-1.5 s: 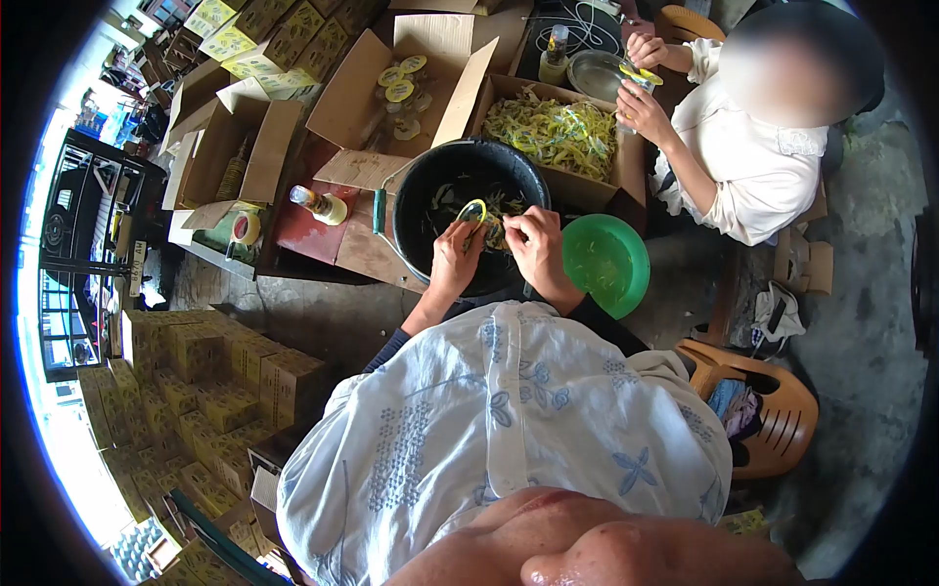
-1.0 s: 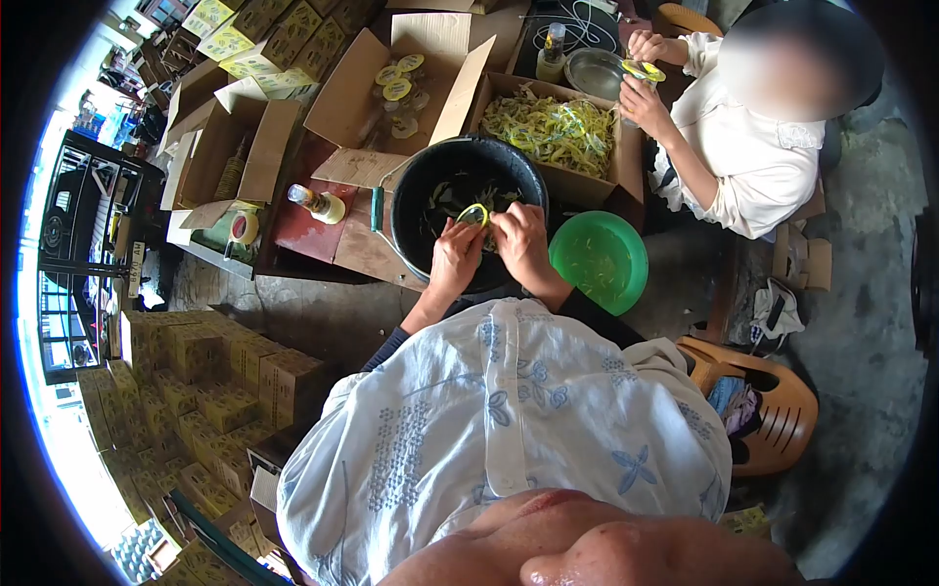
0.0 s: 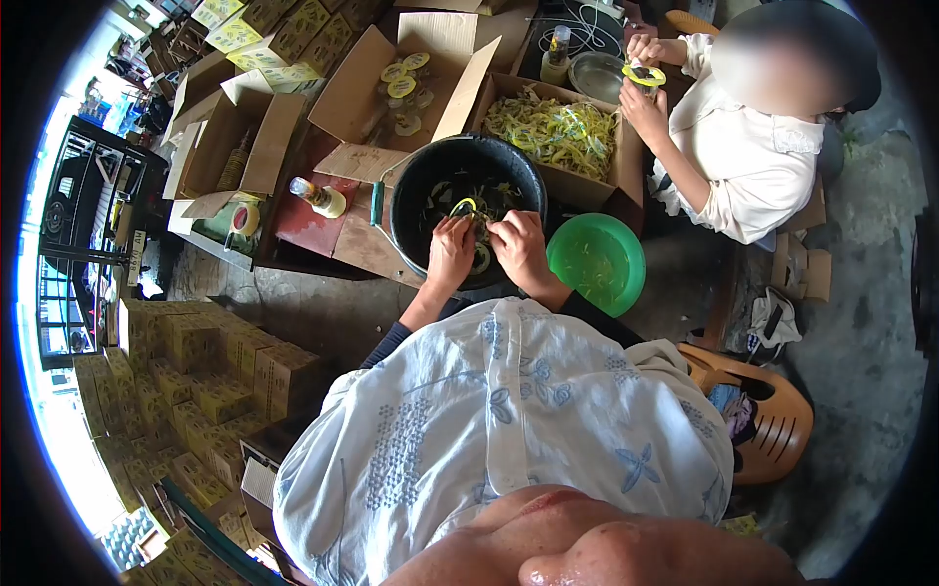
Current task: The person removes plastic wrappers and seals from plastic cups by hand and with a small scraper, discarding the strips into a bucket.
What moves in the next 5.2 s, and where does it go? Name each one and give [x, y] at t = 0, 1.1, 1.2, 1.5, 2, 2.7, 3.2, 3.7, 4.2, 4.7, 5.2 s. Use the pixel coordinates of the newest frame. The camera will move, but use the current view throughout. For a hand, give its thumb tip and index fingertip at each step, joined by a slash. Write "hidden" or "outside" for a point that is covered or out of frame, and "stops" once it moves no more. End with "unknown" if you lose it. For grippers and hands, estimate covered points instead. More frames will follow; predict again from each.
clear plastic cup with yellow rim: [462, 218] [476, 217] [477, 216] [485, 220] [478, 214] [473, 210] [461, 207] [463, 214] [486, 206] [490, 211] [493, 217]
small metal scraper: [486, 223] [502, 210] [502, 210] [509, 209] [510, 212] [515, 199] [580, 243] [593, 261] [530, 199] [519, 210] [522, 200]
left hand: [472, 222]/[472, 216] [478, 234]/[489, 221] [476, 231]/[486, 218] [489, 236]/[489, 219] [492, 231]/[471, 189] [487, 227]/[469, 189] [473, 211]/[453, 186] [461, 199]/[460, 180] [480, 208]/[469, 178] [488, 214]/[480, 200] [489, 221]/[481, 213]
right hand: [493, 229]/[491, 222] [506, 213]/[506, 209] [508, 217]/[509, 213] [513, 213]/[515, 208] [512, 212]/[514, 209] [525, 205]/[528, 202] [585, 249]/[590, 243] [593, 259]/[593, 253] [537, 209]/[543, 205] [520, 219]/[523, 213] [523, 201]/[525, 199]

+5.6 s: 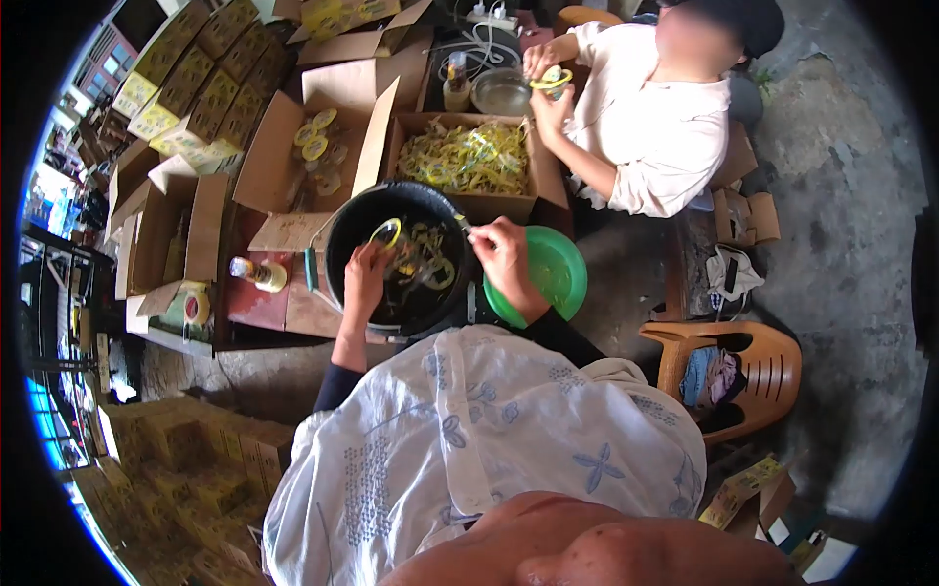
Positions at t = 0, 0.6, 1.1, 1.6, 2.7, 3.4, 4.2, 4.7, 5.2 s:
clear plastic cup with yellow rim: [390, 246] [410, 227] [396, 221] [400, 240] [396, 256] [400, 250] [377, 242] [363, 236] [359, 239]
small metal scraper: [464, 224] [526, 273] [527, 278] [528, 284] [531, 289] [534, 291] [536, 290] [518, 254] [425, 257]
left hand: [388, 247]/[381, 242] [379, 229]/[391, 237] [377, 240]/[392, 242] [380, 257]/[376, 257] [391, 278]/[369, 248] [406, 272]/[380, 254] [398, 252]/[378, 228] [382, 247]/[366, 222] [376, 253]/[362, 223]
right hand: [473, 233]/[477, 231] [528, 279]/[529, 268] [528, 286]/[534, 275] [527, 293]/[533, 279] [533, 295]/[536, 292] [532, 294]/[536, 291] [536, 290]/[540, 290] [523, 261]/[528, 260] [431, 257]/[436, 255]

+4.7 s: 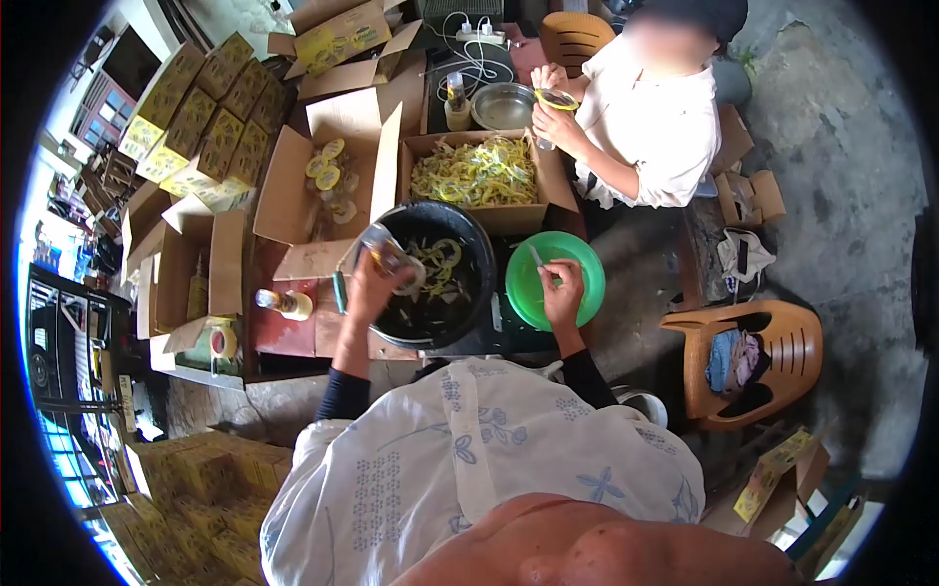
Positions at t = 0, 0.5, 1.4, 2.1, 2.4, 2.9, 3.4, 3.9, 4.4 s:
clear plastic cup with yellow rim: [389, 256] [383, 260] [274, 275] [251, 300] [270, 300] [279, 300] [280, 301] [271, 300] [271, 300]
small metal scraper: [537, 259] [450, 271] stops
left hand: [408, 265]/[389, 244] [403, 272]/[386, 244] [302, 279]/[286, 261] [267, 293]/[253, 289] [290, 297]/[272, 292] [300, 299]/[280, 293] [303, 302]/[281, 288] [241, 269]/[230, 257] [341, 196]/[327, 189]
right hand: [543, 265]/[547, 264] [456, 271]/[461, 268] [453, 277]/[456, 276] [457, 277]/[459, 275] stops

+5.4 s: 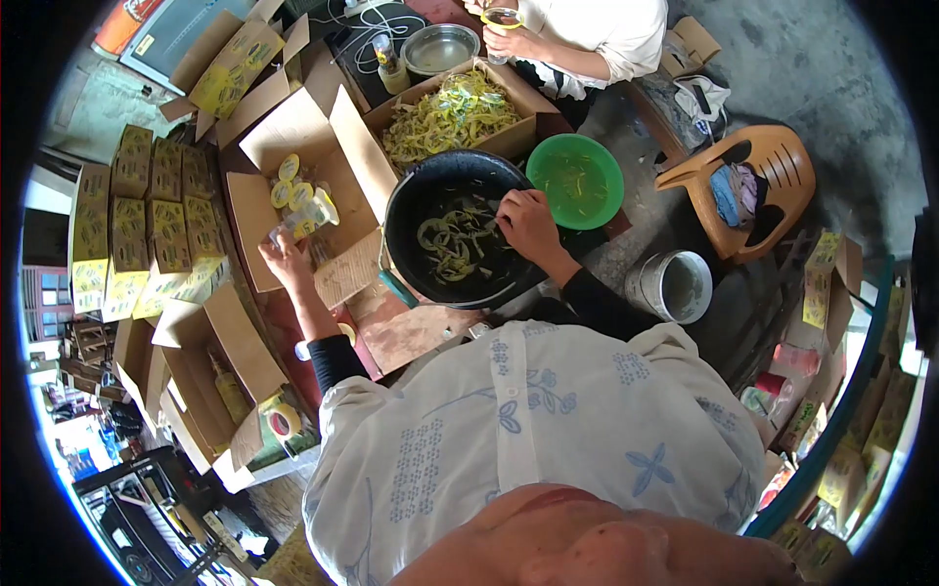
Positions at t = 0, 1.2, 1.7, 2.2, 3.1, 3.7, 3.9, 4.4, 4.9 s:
clear plastic cup with yellow rim: [304, 220] [420, 242] [437, 236] [443, 244] [449, 234] stops
small metal scraper: [494, 221] [577, 186] [568, 188] [557, 189] [484, 205] [472, 215] [470, 219] [471, 206] [465, 219]
left hand: [285, 224]/[275, 224] [408, 259]/[409, 234] [466, 247]/[431, 224] [471, 249]/[447, 230] [456, 251]/[430, 221] [457, 256]/[433, 227] [456, 254]/[434, 226] [453, 254]/[429, 225] [449, 257]/[429, 225]
right hand: [500, 214]/[504, 214] [573, 185]/[571, 175] [563, 202]/[563, 195] [561, 193]/[565, 186] [498, 196]/[495, 193] [480, 212]/[476, 210] [476, 220]/[472, 215] [484, 194]/[485, 197] [469, 220]/[470, 218]

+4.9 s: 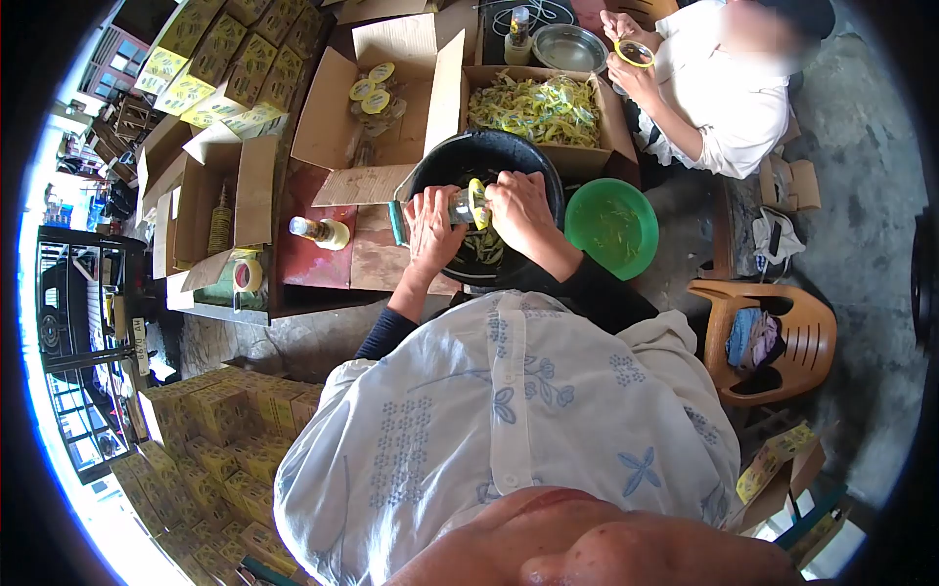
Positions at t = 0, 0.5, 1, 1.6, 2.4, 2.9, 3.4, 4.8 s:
small metal scraper: [489, 196] [492, 201] [529, 210] hidden hidden hidden [515, 199] [508, 219]
left hand: [457, 221]/[456, 184] [458, 218]/[454, 184] [463, 226]/[463, 191] [469, 221]/[456, 192] [468, 241]/[452, 214] [464, 236]/[446, 212] [474, 212]/[455, 178] [479, 214]/[459, 185]
right hand: [491, 200]/[493, 198] [501, 207]/[501, 205] [546, 207]/[543, 209] [523, 193]/[523, 192] [520, 195]/[522, 195] [520, 196]/[521, 195] [522, 196]/[519, 194] [520, 226]/[512, 217]

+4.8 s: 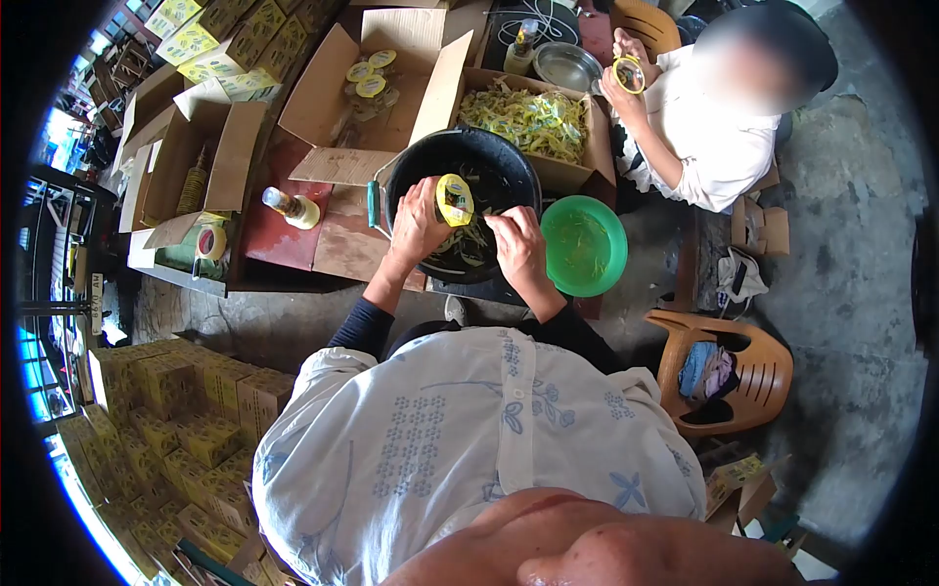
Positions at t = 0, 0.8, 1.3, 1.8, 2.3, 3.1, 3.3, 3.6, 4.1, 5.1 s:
clear plastic cup with yellow rim: [449, 202] [456, 209] [458, 210] [455, 208] [454, 207] [462, 206] [459, 203] [460, 203] [461, 200] [468, 201]
small metal scraper: [486, 217] [485, 216] [490, 211] [487, 206] [487, 206] [489, 206] [490, 205] [491, 205] [498, 205] [505, 202]
left hand: [457, 209]/[442, 177] [462, 225]/[456, 194] [462, 228]/[463, 199] [460, 226]/[462, 203] [461, 228]/[462, 204] [471, 227]/[467, 199] [471, 223]/[464, 201] [471, 226]/[465, 205] [472, 217]/[460, 187] [476, 219]/[469, 191]
right hand: [496, 225]/[490, 215] [497, 224]/[491, 212] [502, 214]/[499, 212] [500, 208]/[499, 207] [497, 207]/[498, 204] [500, 215]/[498, 209] [505, 213]/[501, 207] [503, 208]/[502, 205] [512, 211]/[507, 204] [516, 197]/[514, 197]

